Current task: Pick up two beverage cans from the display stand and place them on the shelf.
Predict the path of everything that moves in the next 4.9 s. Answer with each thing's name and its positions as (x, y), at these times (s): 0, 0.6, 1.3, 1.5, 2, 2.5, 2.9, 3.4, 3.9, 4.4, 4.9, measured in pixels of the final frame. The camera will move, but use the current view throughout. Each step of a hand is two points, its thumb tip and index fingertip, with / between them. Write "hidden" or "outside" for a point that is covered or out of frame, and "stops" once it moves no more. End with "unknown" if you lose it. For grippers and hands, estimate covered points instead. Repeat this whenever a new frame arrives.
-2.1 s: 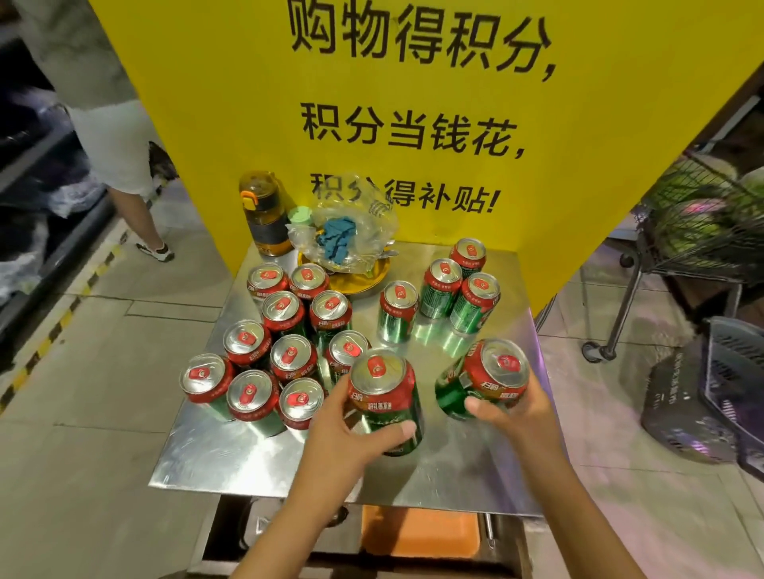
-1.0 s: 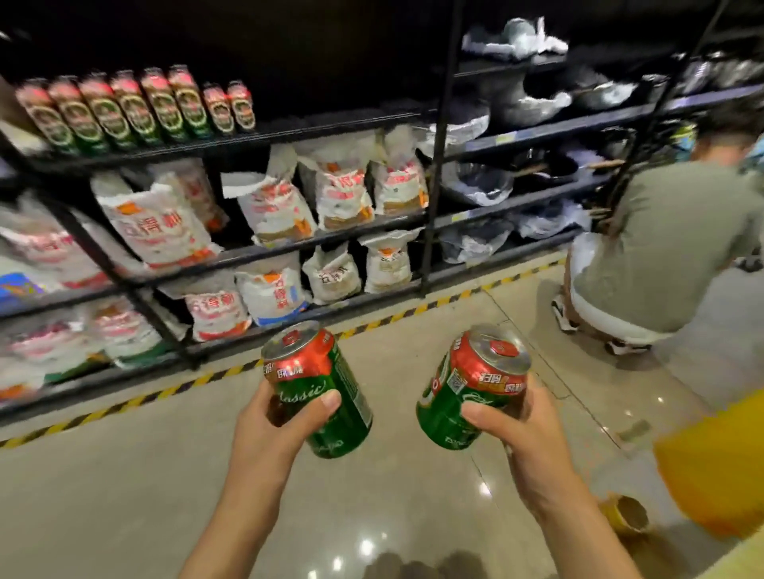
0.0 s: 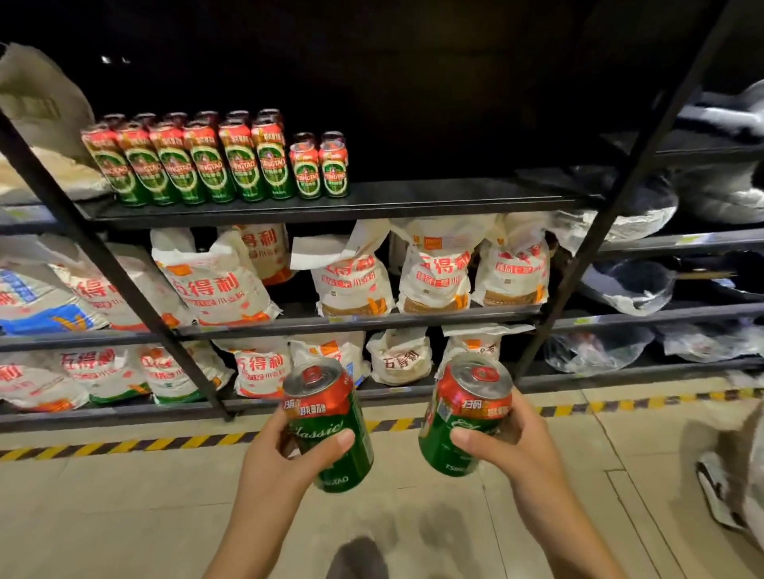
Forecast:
green and red beer can: (327, 425) (337, 229) (379, 168) (376, 167) (372, 158) (372, 156) (372, 166) (373, 160) stops
green and red beer can: (466, 413) (417, 227) (421, 154) (413, 156) (407, 158) (402, 161) stops
left hand: (365, 443)/(327, 402) (354, 235)/(337, 217) (395, 173)/(376, 163) (393, 170)/(375, 161) (388, 164)/(369, 149) (386, 165)/(370, 150) (382, 179)/(357, 164) (378, 170)/(359, 157) (379, 170)/(360, 156) (380, 170)/(356, 160) (379, 171)/(362, 156)
right hand: (458, 455)/(459, 383) (407, 238)/(418, 223) (415, 159)/(417, 150) (404, 163)/(410, 150) (398, 169)/(404, 153) (393, 170)/(399, 158) (389, 179)/(405, 158) stops

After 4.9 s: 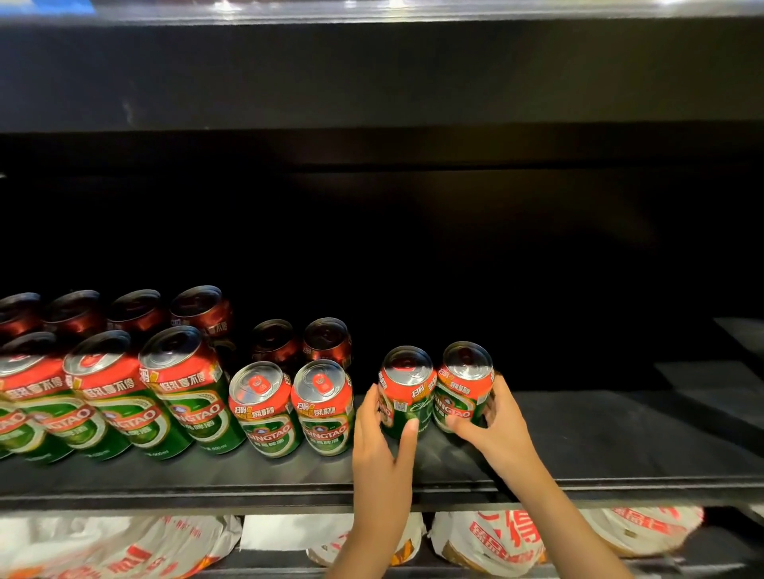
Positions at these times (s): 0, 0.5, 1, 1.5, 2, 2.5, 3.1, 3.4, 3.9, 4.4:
green and red beer can: (406, 390) (408, 392) (408, 397) (408, 400) (411, 402) (411, 401) (405, 396) (403, 395) (395, 387) (385, 377)
left hand: (415, 418)/(380, 378) (424, 423)/(383, 383) (431, 426)/(390, 389) (429, 432)/(391, 388) (441, 428)/(391, 389) (438, 430)/(387, 391) (432, 425)/(373, 389) (422, 419)/(367, 394) (412, 416)/(364, 397) (403, 406)/(359, 386)

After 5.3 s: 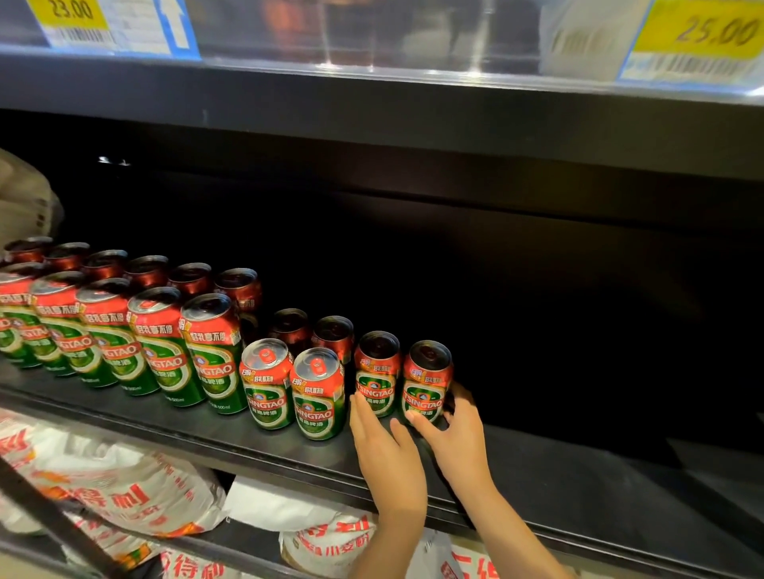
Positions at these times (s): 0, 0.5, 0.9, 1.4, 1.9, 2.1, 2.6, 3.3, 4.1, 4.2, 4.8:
left hand: (390, 416)/(353, 387) (387, 417)/(351, 384) (391, 425)/(363, 387) (401, 436)/(361, 394) outside outside unknown
right hand: (405, 415)/(427, 385) (406, 412)/(428, 389) (409, 415)/(428, 389) (409, 413)/(437, 377) outside unknown

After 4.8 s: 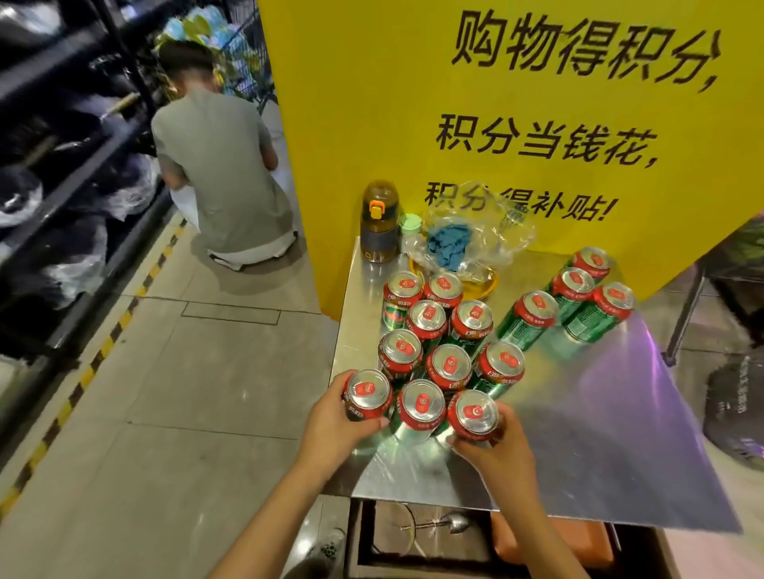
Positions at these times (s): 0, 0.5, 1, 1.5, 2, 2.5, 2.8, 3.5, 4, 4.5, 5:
green and red beer can: (366, 398) (304, 494) outside outside outside outside outside outside outside outside outside
green and red beer can: (469, 420) (463, 486) outside outside outside outside outside outside outside outside outside
left hand: (390, 427)/(372, 377) (341, 507)/(291, 466) outside unknown
right hand: (449, 445)/(476, 408) (449, 545)/(457, 454) outside/(37, 542) outside outside outside outside outside outside outside outside

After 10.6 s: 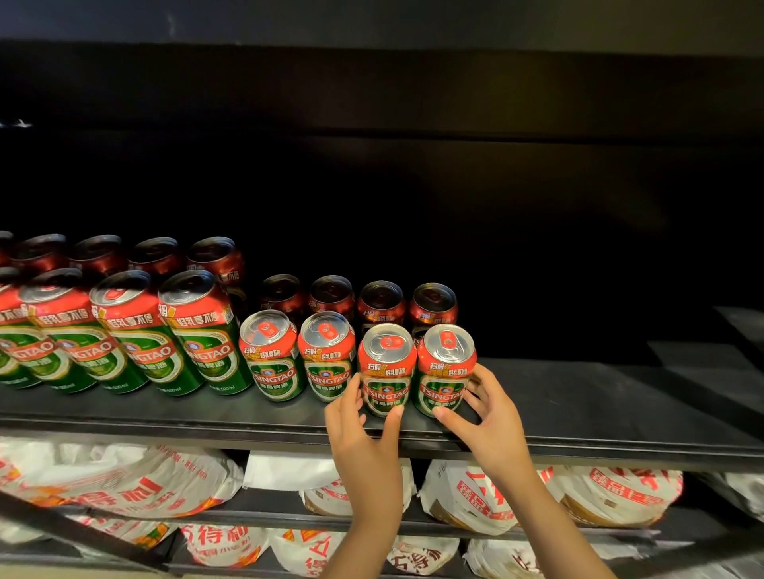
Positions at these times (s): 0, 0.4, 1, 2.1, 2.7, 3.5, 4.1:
green and red beer can: (386, 369) (385, 364) (384, 362) (418, 452) hidden hidden hidden
green and red beer can: (443, 370) (441, 365) (440, 363) (473, 421) hidden hidden hidden
left hand: (400, 406)/(359, 373) (397, 403)/(361, 378) (399, 400)/(363, 375) outside unknown
right hand: (433, 412)/(456, 364) (430, 406)/(454, 362) (430, 402)/(453, 353) outside unknown

